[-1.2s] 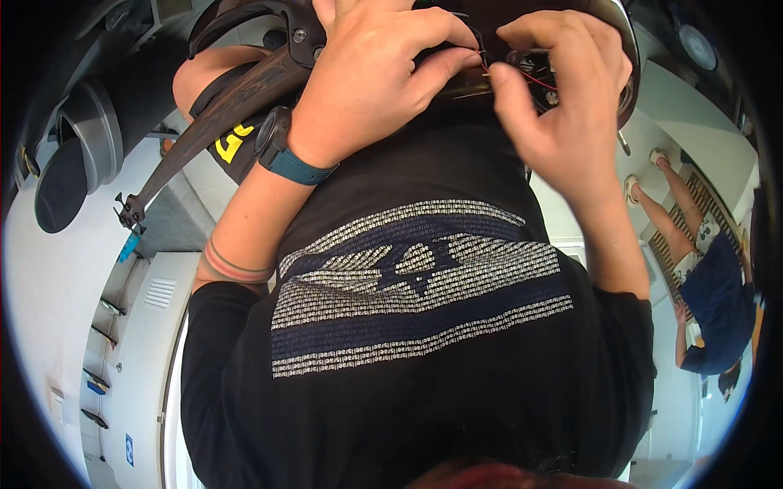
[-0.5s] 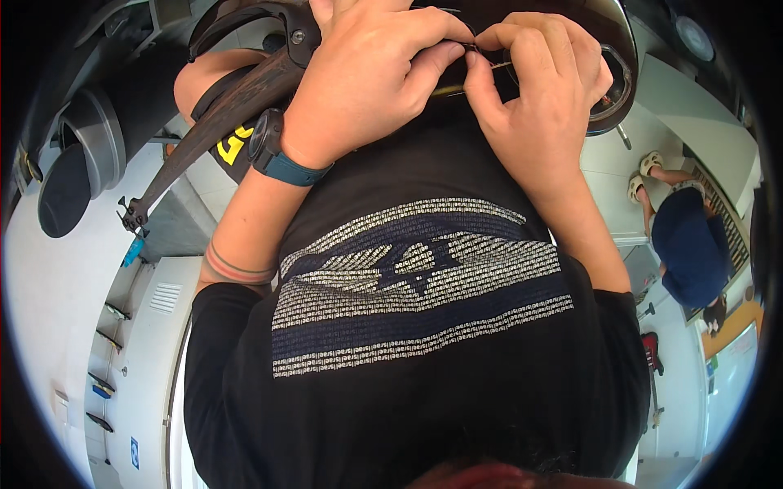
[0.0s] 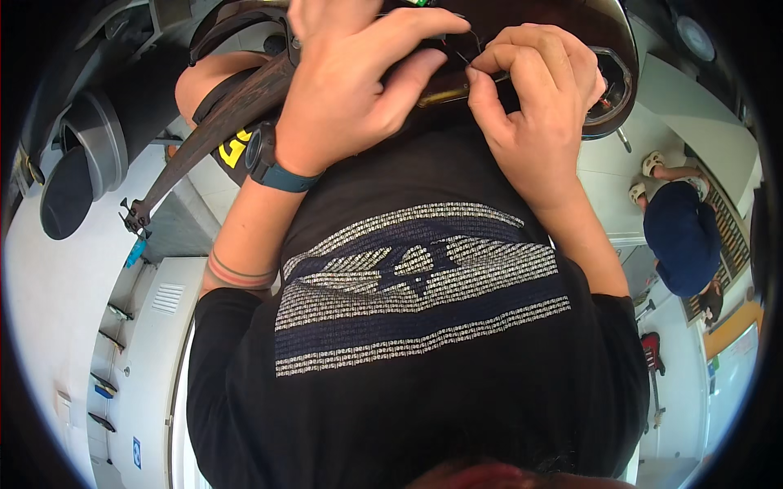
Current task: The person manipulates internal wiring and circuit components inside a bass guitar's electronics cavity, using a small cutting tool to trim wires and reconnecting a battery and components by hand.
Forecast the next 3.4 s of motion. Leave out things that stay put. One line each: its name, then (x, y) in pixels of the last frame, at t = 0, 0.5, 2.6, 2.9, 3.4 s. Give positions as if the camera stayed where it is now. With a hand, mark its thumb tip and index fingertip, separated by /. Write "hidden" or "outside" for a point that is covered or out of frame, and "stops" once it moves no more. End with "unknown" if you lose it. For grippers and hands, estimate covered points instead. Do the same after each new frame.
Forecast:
thin red and black wires: (470, 61) (476, 67) (483, 51) (488, 56) (486, 58)
left hand: (421, 49)/(443, 29) (271, 143)/(252, 127) (290, 152)/(282, 132) stops
right hand: (478, 75)/(484, 68) (515, 109)/(528, 86) (495, 37)/(486, 24) (501, 42)/(486, 26) (501, 45)/(487, 30)

